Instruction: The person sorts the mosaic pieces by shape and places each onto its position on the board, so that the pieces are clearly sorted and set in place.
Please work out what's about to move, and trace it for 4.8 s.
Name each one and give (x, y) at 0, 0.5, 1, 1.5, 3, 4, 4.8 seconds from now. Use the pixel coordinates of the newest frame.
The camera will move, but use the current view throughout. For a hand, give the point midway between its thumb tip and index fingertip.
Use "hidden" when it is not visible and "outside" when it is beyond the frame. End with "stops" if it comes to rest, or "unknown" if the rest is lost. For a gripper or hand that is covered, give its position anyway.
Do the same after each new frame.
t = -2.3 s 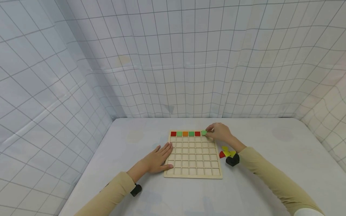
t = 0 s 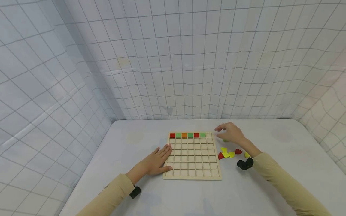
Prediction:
right hand: (210, 133) (216, 136) (221, 137) (221, 139) (221, 142) (221, 140) (218, 137)

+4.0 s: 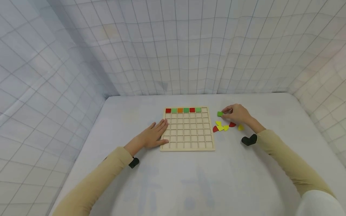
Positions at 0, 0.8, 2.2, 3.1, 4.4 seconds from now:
bright green square tile: (220, 114) (217, 110) (207, 108) (205, 109) (204, 109)
right hand: (216, 115) (213, 111) (204, 109) stops

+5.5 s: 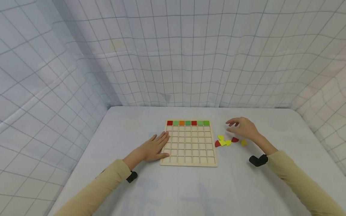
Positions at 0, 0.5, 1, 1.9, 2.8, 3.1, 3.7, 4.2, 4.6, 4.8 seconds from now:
red quarter-circle tile: (235, 140) (235, 140) (235, 140) (235, 140) (235, 140) (234, 139) (232, 135) (225, 132) (217, 130) (213, 129)
right hand: (221, 127) (227, 132) (230, 138) (229, 140) (231, 141) (230, 140) (228, 137) (221, 135) (213, 132) (209, 131)

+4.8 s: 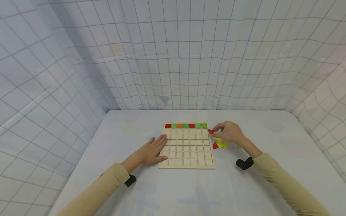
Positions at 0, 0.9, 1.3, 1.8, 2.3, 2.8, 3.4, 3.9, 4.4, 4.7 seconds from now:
red quarter-circle tile: (211, 131) (194, 129) (189, 128) (181, 128) (175, 127) (173, 127) (169, 128) stops
right hand: (207, 134) (190, 131) (185, 129) (177, 129) (171, 128) (168, 128) (165, 129) stops

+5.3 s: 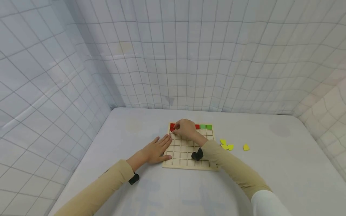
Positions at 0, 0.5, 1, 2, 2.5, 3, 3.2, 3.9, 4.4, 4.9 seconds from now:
yellow quarter-circle tile: (223, 142) (223, 142) (223, 142) (223, 142) (223, 142) (223, 142) (223, 141) (223, 140) (223, 140) (220, 135)
right hand: (168, 130) (171, 127) (186, 121) (213, 130) (217, 136) (219, 141) (219, 141) (217, 140) (218, 141) (215, 137)

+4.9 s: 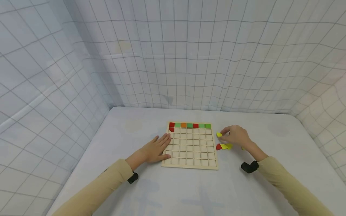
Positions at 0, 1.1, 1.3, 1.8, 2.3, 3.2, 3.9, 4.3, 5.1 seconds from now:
yellow quarter-circle tile: (219, 134) (186, 128) (183, 129) (178, 129) stops
right hand: (214, 136) (182, 130) (179, 130) (173, 130) (173, 130) (174, 130) (174, 130) (177, 127) (198, 125)

